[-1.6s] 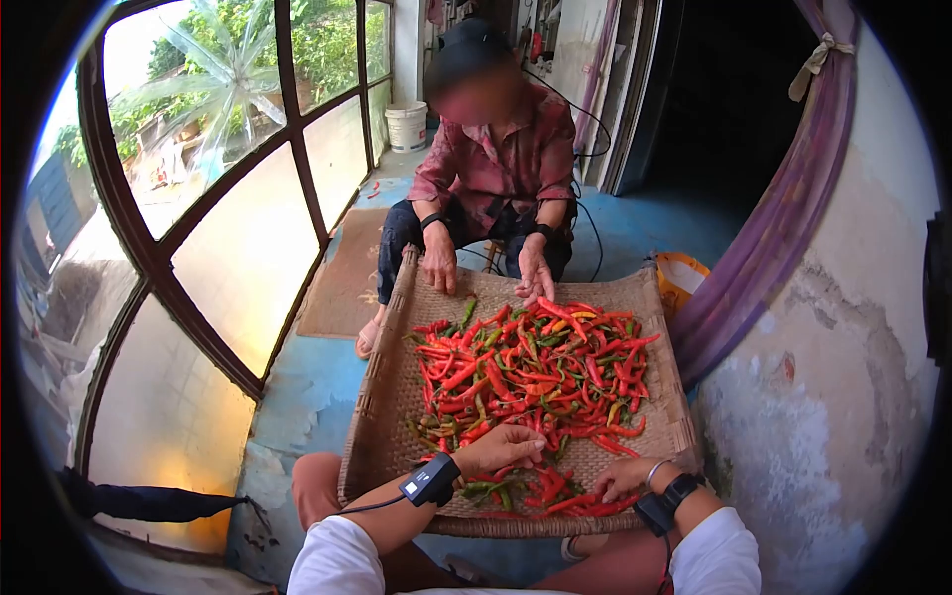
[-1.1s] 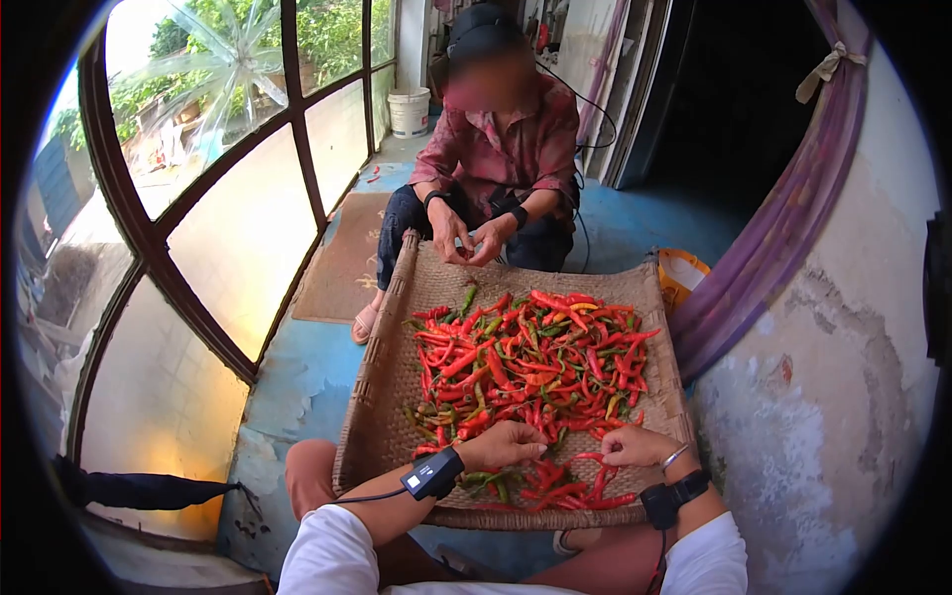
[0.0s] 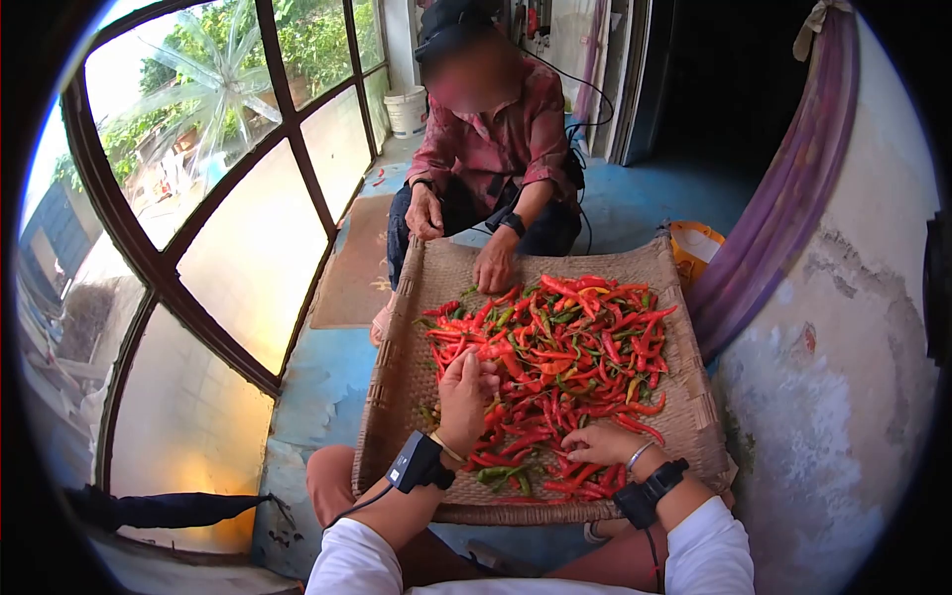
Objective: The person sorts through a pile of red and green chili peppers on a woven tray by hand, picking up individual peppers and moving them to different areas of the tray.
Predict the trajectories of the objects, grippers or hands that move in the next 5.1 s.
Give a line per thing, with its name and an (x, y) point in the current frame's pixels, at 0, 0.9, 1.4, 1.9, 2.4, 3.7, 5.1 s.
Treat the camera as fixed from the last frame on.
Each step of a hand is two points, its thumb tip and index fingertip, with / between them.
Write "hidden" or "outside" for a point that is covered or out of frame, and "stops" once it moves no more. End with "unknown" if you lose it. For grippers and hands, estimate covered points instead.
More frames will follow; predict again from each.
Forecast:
left hand: (478, 359)/(485, 351) (558, 446)/(560, 442) (558, 427)/(566, 422) (492, 360)/(498, 366) (555, 438)/(563, 438) (546, 466)/(551, 454) (551, 415)/(560, 411)
right hand: (569, 453)/(563, 440) (578, 478)/(580, 466) (562, 448)/(564, 443) (567, 436)/(571, 435) (573, 469)/(564, 451) (564, 481)/(557, 472) (591, 395)/(583, 398)

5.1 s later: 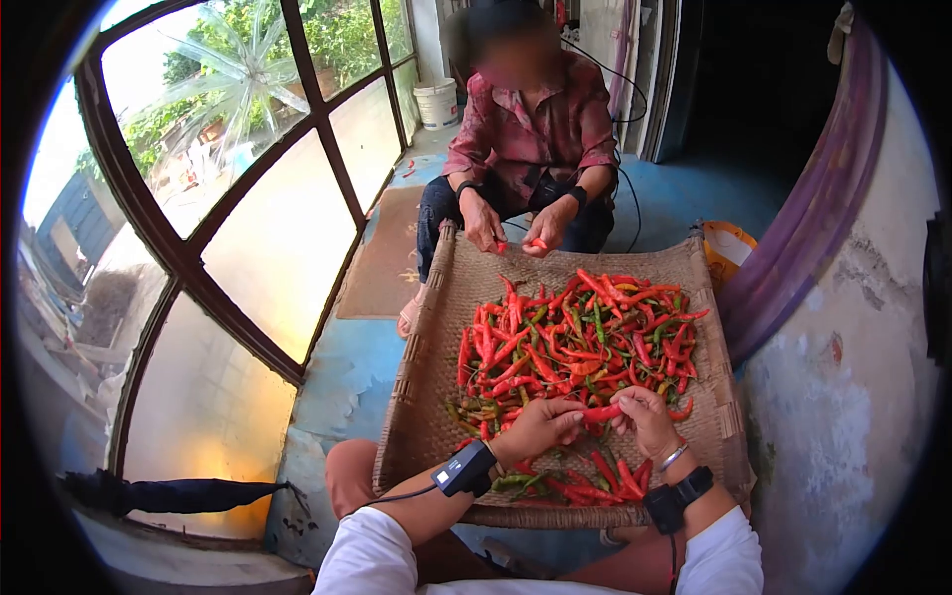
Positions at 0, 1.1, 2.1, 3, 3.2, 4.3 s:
left hand: (580, 417)/(589, 413) (580, 434)/(587, 432) (586, 445)/(591, 435) (552, 383)/(556, 389) (557, 394)/(566, 400) (556, 458)/(570, 446)
right hand: (622, 398)/(613, 401) (592, 450)/(588, 435) (594, 430)/(595, 429) (594, 432)/(593, 415) (592, 446)/(590, 422) (604, 471)/(593, 463)

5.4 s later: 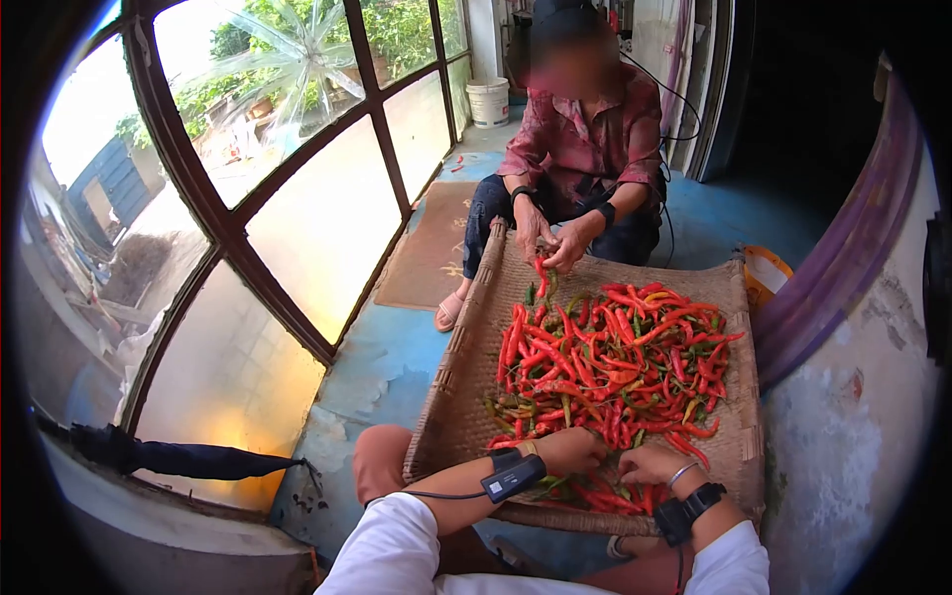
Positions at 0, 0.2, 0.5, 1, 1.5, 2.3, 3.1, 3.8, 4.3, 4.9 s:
long red chili pepper: hidden hidden hidden hidden (636, 427) (580, 340) hidden hidden hidden hidden
left hand: (593, 465)/(596, 460) (589, 469)/(593, 462) (592, 472)/(596, 464) (602, 464)/(607, 454) (621, 432)/(624, 442) (570, 368)/(581, 373) (609, 450)/(616, 438) (615, 457)/(610, 457) (590, 456)/(590, 448) (591, 460)/(606, 447)
right hand: (626, 484)/(625, 472) (617, 479)/(616, 467) (624, 482)/(628, 471) (628, 479)/(631, 470) (652, 420)/(651, 411) (625, 438)/(620, 433) (623, 466)/(620, 456) (635, 463)/(634, 448) (648, 453)/(641, 446) (686, 392)/(687, 379)

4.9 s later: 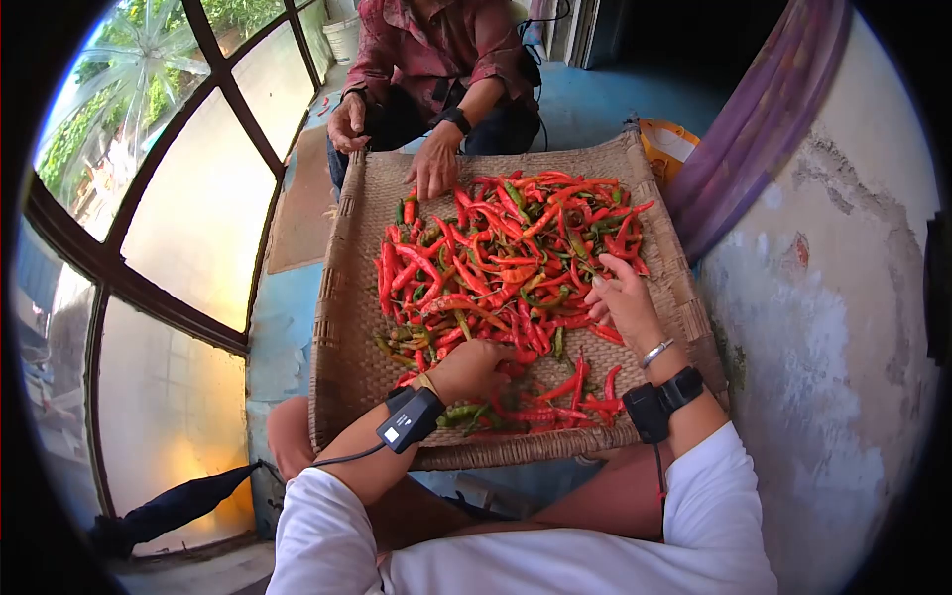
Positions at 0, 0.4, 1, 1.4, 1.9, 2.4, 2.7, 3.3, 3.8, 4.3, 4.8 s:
glossy red chili pepper: hidden hidden (553, 360) (560, 337) hidden hidden hidden hidden hidden hidden hidden
left hand: (506, 379)/(520, 359) (524, 375)/(523, 374) (542, 378)/(545, 357) (536, 358)/(537, 353) (528, 357)/(528, 354) (511, 342)/(508, 308) (509, 351)/(509, 315) (513, 367)/(519, 332) (512, 380)/(524, 356) (531, 369)/(533, 347) (527, 345)/(529, 312)
right hand: (595, 279)/(594, 263) (585, 367)/(584, 352) (567, 348)/(562, 346) (578, 315)/(573, 314) (570, 365)/(568, 353) (571, 316)/(572, 300) (561, 292)/(563, 272) (554, 324)/(552, 305) (565, 342)/(558, 334) (557, 343)/(557, 334) (526, 349)/(532, 338)

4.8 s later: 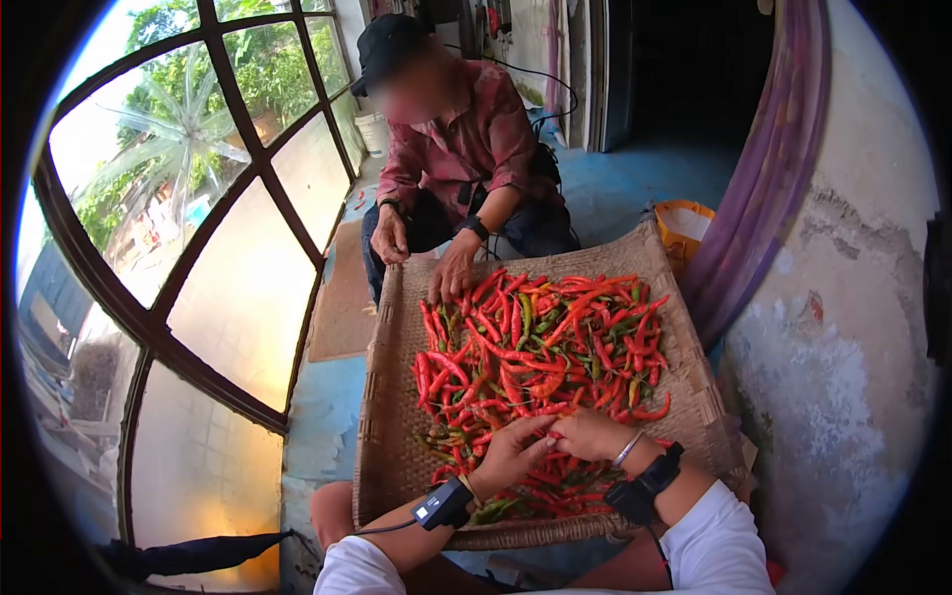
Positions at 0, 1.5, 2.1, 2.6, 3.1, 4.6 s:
left hand: (551, 443)/(552, 414) (457, 389)/(462, 393) (535, 426)/(536, 426) (542, 436)/(542, 429) (553, 447)/(557, 446) (548, 436)/(554, 440)
right hand: (552, 445)/(557, 435) (592, 412)/(599, 405) (565, 437)/(572, 432) (560, 440)/(563, 429) (549, 404)/(550, 409) (545, 421)/(540, 413)

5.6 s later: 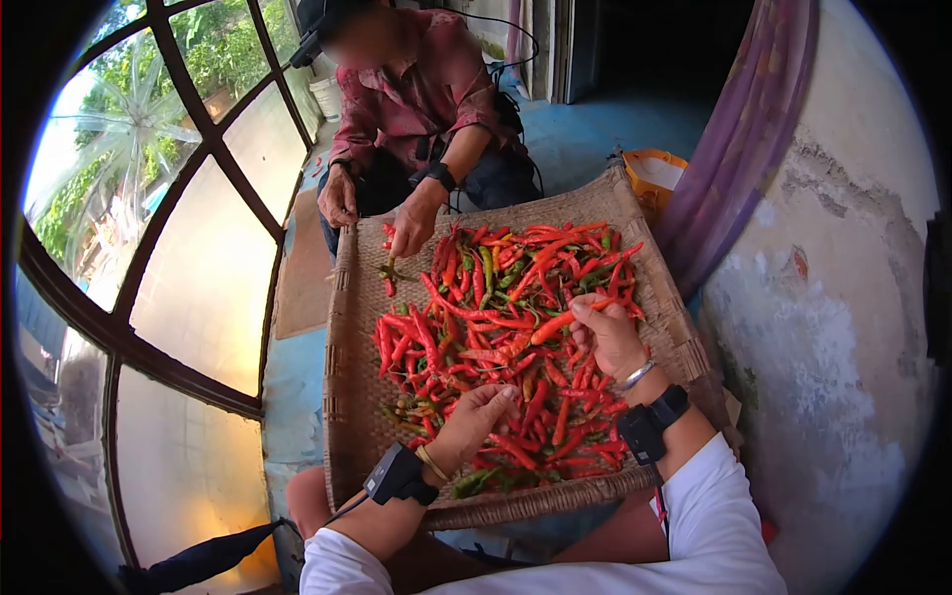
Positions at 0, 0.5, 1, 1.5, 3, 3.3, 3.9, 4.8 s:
left hand: (509, 391)/(519, 397) (514, 398)/(523, 398) (514, 398)/(523, 400) (520, 405)/(527, 405) (455, 364)/(463, 358) (512, 398)/(520, 395) (531, 424)/(529, 418) (497, 385)/(507, 379)
right hand: (564, 317)/(560, 316) (543, 378)/(540, 366) (571, 406)/(565, 401) (568, 413)/(562, 402) (546, 421)/(532, 400) (545, 412)/(534, 397) (530, 403)/(535, 396) (562, 431)/(554, 411)

